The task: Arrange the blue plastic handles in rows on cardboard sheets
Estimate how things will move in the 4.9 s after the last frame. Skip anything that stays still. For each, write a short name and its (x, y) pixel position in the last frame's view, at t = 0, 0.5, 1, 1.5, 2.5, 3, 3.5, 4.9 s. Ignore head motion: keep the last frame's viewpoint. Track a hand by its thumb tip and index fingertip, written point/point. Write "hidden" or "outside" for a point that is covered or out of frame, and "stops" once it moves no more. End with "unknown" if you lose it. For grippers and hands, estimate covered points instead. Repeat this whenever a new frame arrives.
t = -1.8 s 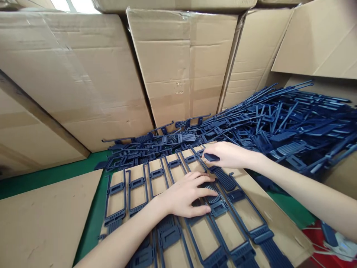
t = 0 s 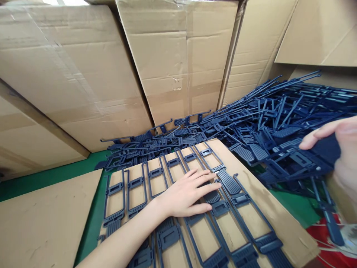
blue plastic handle: hidden (284, 137) (267, 120) (258, 123) (262, 133) (251, 154) (249, 155) (232, 160)

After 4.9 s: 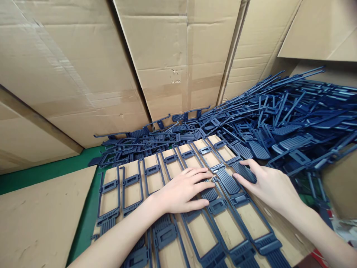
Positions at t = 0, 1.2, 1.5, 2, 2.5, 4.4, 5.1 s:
right hand: (237, 174)/(243, 164) (260, 155)/(261, 149) (260, 150)/(257, 143) (244, 160)/(242, 151) (252, 153)/(247, 149) unknown

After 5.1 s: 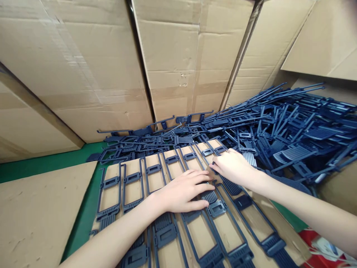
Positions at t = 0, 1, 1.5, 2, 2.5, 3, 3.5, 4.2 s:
blue plastic handle: (268, 177) (287, 187) (304, 195) (295, 199) (288, 201) (283, 201) (293, 205) (280, 208)

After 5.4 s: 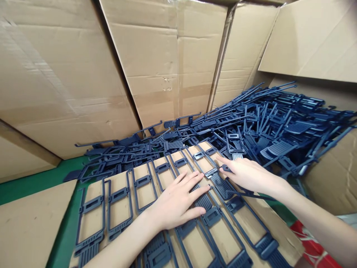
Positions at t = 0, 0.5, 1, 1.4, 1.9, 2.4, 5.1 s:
blue plastic handle: (257, 191) (257, 186) (258, 181) (248, 177) (240, 171) (239, 172) outside

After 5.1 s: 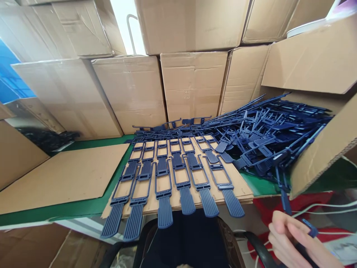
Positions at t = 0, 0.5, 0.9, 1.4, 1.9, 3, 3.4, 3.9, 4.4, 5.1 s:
blue plastic handle: (307, 242) (259, 254) (248, 186) (251, 171) (255, 178) (274, 174) (249, 167) (252, 169) (250, 163) (248, 166)
right hand: (281, 220)/(281, 239) (260, 215)/(259, 226) (269, 175)/(231, 176) (255, 169)/(240, 168) (259, 181)/(251, 180) (271, 180)/(262, 179) (261, 181)/(253, 177) (264, 177)/(256, 176) (268, 173)/(260, 172) (267, 175)/(260, 174)

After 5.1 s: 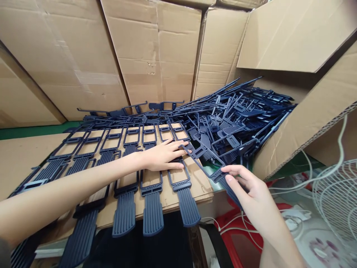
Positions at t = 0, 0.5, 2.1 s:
blue plastic handle: (210, 164) (212, 165) (197, 169)
right hand: (228, 175)/(222, 172) (227, 173)/(221, 173) (205, 187)/(202, 176)

